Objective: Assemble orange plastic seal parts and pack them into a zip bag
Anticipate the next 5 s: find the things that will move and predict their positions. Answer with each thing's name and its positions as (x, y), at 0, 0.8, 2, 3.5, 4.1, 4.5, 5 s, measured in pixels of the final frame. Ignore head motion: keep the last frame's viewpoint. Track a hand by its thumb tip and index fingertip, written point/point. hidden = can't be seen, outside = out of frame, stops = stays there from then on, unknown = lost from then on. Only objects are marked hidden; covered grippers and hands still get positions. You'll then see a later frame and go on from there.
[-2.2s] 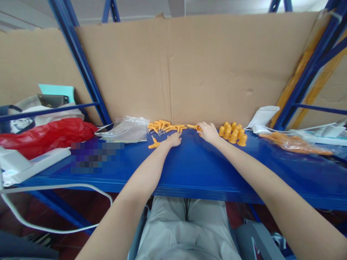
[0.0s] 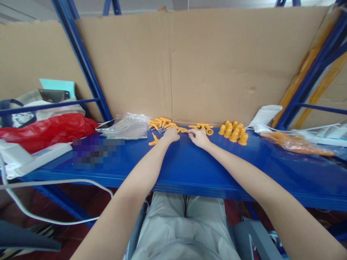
orange bell-shaped cap: hidden hidden hidden (229, 132) (215, 137) (210, 138) (206, 135)
left hand: (177, 136)/(178, 135) (175, 135)/(176, 134) (176, 133)/(182, 129) (186, 134)/(186, 130) stops
right hand: (190, 133)/(186, 133) (189, 135)/(185, 133) (186, 137)/(181, 136) (228, 131)/(225, 128) (208, 138)/(208, 134) (205, 140)/(204, 137) (203, 140)/(202, 134)

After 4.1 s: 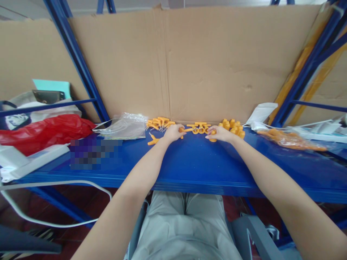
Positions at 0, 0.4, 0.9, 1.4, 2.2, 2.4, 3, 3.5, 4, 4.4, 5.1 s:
orange bell-shaped cap: (213, 135) (208, 136) (204, 133) (205, 130) (199, 132) stops
right hand: (206, 137)/(206, 132) (203, 139)/(202, 135) (201, 138)/(200, 133) (204, 133)/(201, 130) (203, 134)/(196, 127) (203, 133)/(196, 125) (199, 132)/(199, 127) (199, 131)/(200, 128) (199, 129)/(202, 133) stops

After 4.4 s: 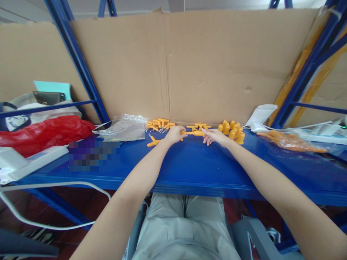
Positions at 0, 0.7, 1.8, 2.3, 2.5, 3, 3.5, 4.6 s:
orange T-handle corkscrew: (185, 133) (185, 133) (185, 133) (185, 133) (185, 133) (181, 130) (184, 123) (189, 127)
orange bell-shaped cap: (198, 133) (198, 133) (198, 134) (198, 134) (198, 133) (191, 137) (188, 132) (190, 132)
left hand: (185, 135)/(185, 132) (184, 136)/(185, 132) (185, 136)/(186, 133) (185, 136)/(186, 133) (185, 136)/(186, 133) (177, 131)/(183, 129) (180, 124)/(184, 125) (188, 129)/(193, 121)
right hand: (199, 129)/(203, 136) (199, 130)/(203, 136) (199, 134)/(201, 135) (200, 129)/(202, 138) (199, 126)/(203, 139) (201, 127)/(204, 138) (204, 135)/(206, 140) (219, 133)/(219, 133)

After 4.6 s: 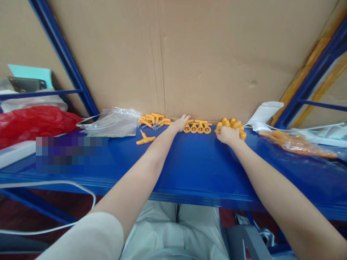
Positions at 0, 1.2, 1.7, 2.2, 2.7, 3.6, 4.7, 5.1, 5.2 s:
orange T-handle corkscrew: (169, 122) (172, 122) (173, 117) (175, 121) (180, 134) (179, 138) (179, 134) stops
orange bell-shaped cap: (219, 129) (218, 135) (217, 136) (216, 134) (215, 133) (210, 132) (202, 131) stops
left hand: (185, 126)/(191, 118) (176, 127)/(177, 123) (173, 120)/(175, 115) (175, 122)/(176, 121) (177, 136)/(177, 135) (173, 137)/(175, 137) (173, 135)/(175, 134) stops
right hand: (218, 131)/(218, 132) (215, 133)/(214, 131) (212, 136)/(214, 133) (209, 137)/(214, 139) (209, 137)/(214, 139) (204, 138)/(204, 136) (200, 134)/(201, 130) stops

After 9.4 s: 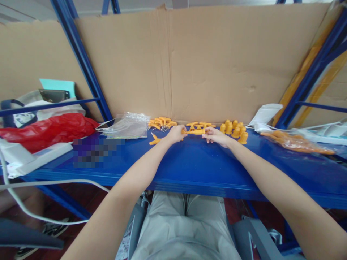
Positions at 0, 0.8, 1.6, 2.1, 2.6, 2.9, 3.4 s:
orange T-handle corkscrew: (187, 132) (186, 132) (187, 131) (187, 131) (181, 131) (179, 130) (186, 118)
orange bell-shaped cap: (200, 131) (199, 131) (200, 131) (202, 131) (191, 136) (187, 136) (191, 128)
left hand: (186, 135)/(186, 132) (185, 137)/(186, 132) (187, 134)/(188, 130) (187, 134)/(189, 130) (177, 131)/(182, 129) (173, 130)/(179, 129) (184, 119)/(187, 118)
right hand: (200, 135)/(201, 132) (199, 130)/(202, 135) (202, 130)/(202, 133) (202, 123)/(201, 137) (210, 136)/(208, 139) (213, 138)/(209, 138) unknown

